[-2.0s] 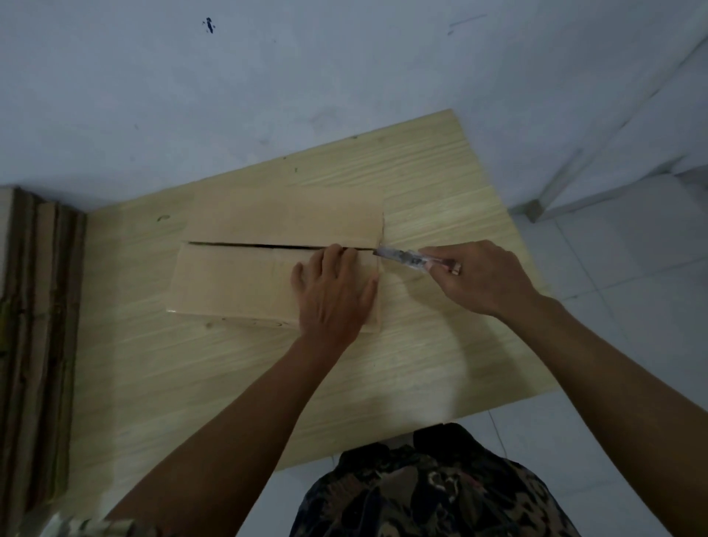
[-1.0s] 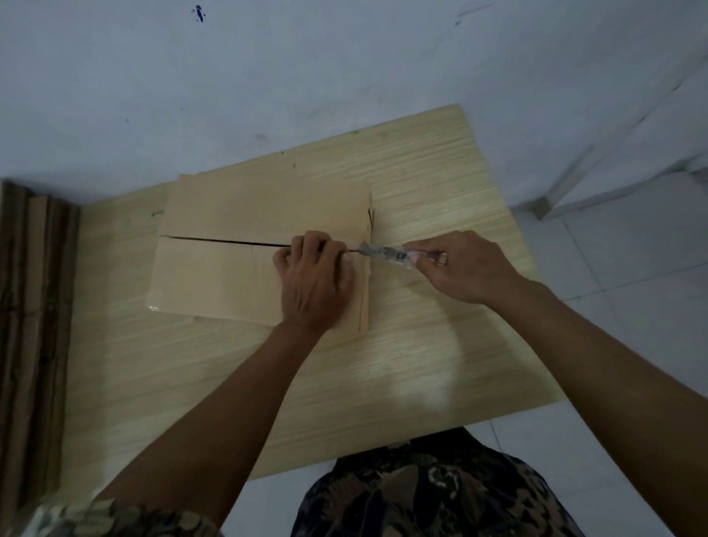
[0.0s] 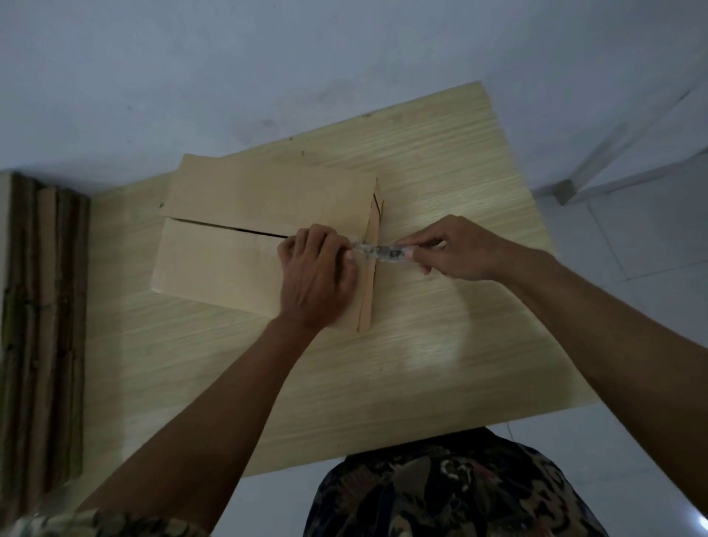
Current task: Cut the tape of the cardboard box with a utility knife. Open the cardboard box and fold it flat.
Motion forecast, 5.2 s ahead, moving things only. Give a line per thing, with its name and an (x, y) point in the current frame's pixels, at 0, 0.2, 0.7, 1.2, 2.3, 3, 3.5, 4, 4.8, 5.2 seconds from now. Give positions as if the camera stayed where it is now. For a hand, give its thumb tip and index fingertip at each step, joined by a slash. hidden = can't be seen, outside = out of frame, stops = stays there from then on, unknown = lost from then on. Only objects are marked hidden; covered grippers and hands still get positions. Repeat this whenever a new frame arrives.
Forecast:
brown cardboard box marked PICO: (269, 238) (267, 238) (264, 236) (263, 239) (263, 245) (262, 262) (205, 308) (218, 281) (254, 257) (251, 257)
utility knife: (394, 254) (393, 255) (392, 270) (409, 241) (415, 254) (433, 270) stops
left hand: (346, 253)/(342, 250) (347, 252)/(341, 249) (338, 245)/(333, 242) (334, 240)/(333, 250) (335, 248)/(323, 240) (279, 281)/(270, 290) (111, 375)/(75, 347) (158, 327)/(88, 340) (186, 269)/(194, 273) (191, 265)/(190, 274)
right hand: (407, 250)/(394, 242) (404, 249)/(390, 243) (400, 264)/(386, 258) (422, 239)/(409, 230) (430, 280)/(424, 247) (373, 184)/(374, 179) (356, 258)/(372, 205) (277, 248)/(338, 212) (303, 224)/(317, 224) (294, 220)/(322, 220)

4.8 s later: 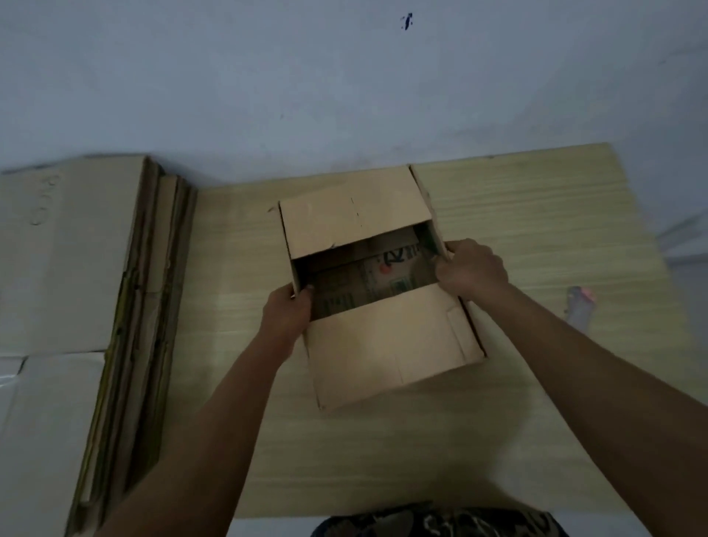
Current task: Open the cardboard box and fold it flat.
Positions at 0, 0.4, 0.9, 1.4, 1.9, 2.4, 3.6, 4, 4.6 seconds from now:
brown cardboard box marked PICO: (374, 282) (370, 282) (366, 282) (353, 301) (364, 319) (356, 324) (392, 263) (436, 315) (349, 359)
left hand: (306, 283)/(305, 286) (310, 280)/(299, 287) (326, 206)/(328, 190) (339, 192)/(339, 140) (339, 208)/(331, 206) (291, 236)/(280, 238) (463, 188)/(436, 181) (464, 194)/(455, 224) (287, 373)/(326, 314)
right hand: (435, 259)/(442, 260) (426, 254)/(446, 256) (369, 275)/(384, 285) (368, 386)/(379, 374) (356, 418)/(389, 409) (440, 379)/(509, 372) (683, 293)/(653, 249) (459, 370)/(445, 287) (466, 359)/(443, 388)

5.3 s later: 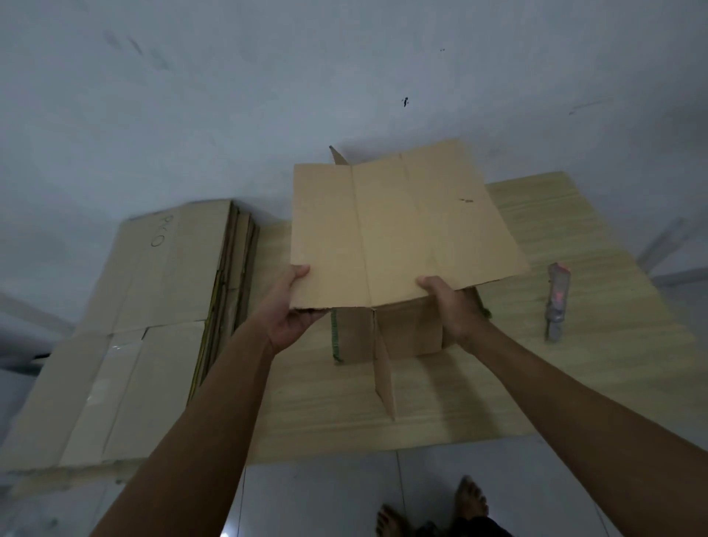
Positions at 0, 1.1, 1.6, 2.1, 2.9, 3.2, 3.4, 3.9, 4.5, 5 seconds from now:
brown cardboard box marked PICO: (396, 255) (418, 246) (387, 244) (383, 257) (380, 292) (379, 313) (381, 317) (387, 308) (290, 317) (211, 355)
left hand: (311, 269)/(321, 269) (367, 280)/(373, 287) (348, 281)/(345, 279) (356, 281)/(347, 296) (323, 317)/(300, 301) (330, 324)/(319, 288) (332, 331)/(327, 316) (393, 280)/(368, 291) (297, 246)/(305, 248) (101, 290)/(130, 288)
right hand: (412, 271)/(414, 273) (424, 269)/(461, 282) (405, 278)/(429, 273) (433, 268)/(457, 275) (411, 293)/(436, 271) (409, 317)/(432, 293) (424, 319)/(437, 311) (432, 287)/(430, 286) (336, 280)/(330, 272) (312, 322)/(312, 333)

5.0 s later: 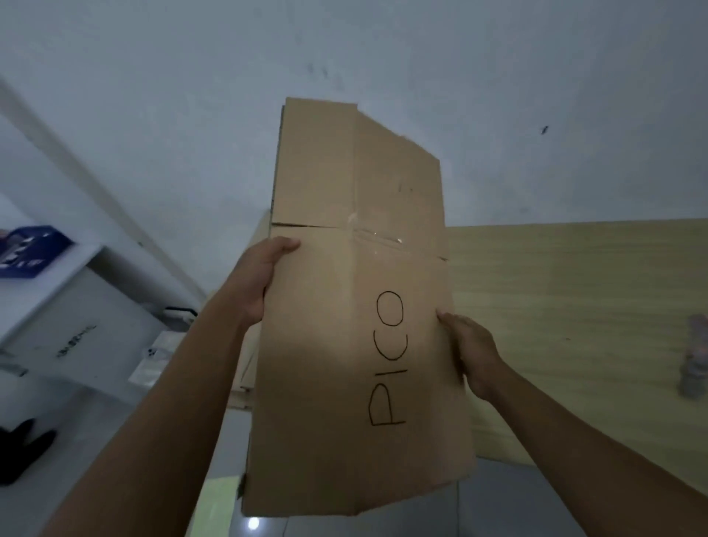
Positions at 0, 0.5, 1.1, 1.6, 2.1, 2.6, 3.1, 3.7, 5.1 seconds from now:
brown cardboard box marked PICO: (354, 316) (281, 315) (275, 288) (282, 293) (279, 288) (286, 296) (283, 310) (293, 342) outside
stack of flattened cardboard boxes: (250, 354) (250, 354) (250, 354) (250, 354) (240, 277) (252, 282) (247, 298) (245, 340) outside
left hand: (300, 244)/(312, 249) (222, 267)/(222, 273) (240, 265)/(237, 270) (236, 275)/(244, 292) (236, 277)/(246, 298) (247, 286)/(249, 307) (238, 296)/(253, 316) (250, 314)/(263, 330) outside
right hand: (435, 310)/(432, 321) (332, 287)/(344, 291) (313, 277)/(332, 289) (331, 260)/(341, 285) (318, 258)/(332, 283) (321, 273)/(328, 290) (321, 287)/(329, 306) (347, 335)/(350, 348) outside

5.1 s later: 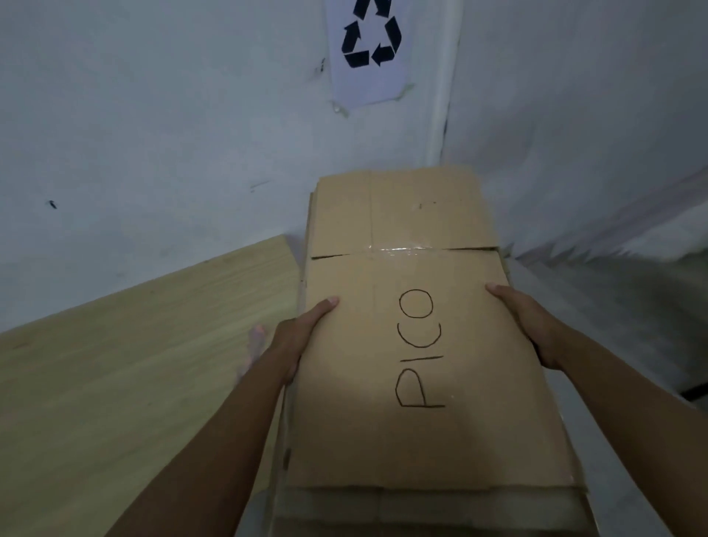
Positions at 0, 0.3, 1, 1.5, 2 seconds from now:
brown cardboard box marked PICO: (412, 327) (500, 303) (451, 328) (423, 357) (420, 361)
stack of flattened cardboard boxes: (414, 354) (504, 334) (455, 343) (424, 365) (421, 368)
left hand: (339, 296)/(330, 320) (435, 294)/(430, 318) (416, 332)/(412, 346) (397, 362)/(392, 372) (396, 360)/(369, 367)
right hand: (486, 282)/(474, 302) (554, 261)/(545, 292) (470, 297)/(472, 307) (440, 336)/(443, 337) (433, 344)/(442, 331)

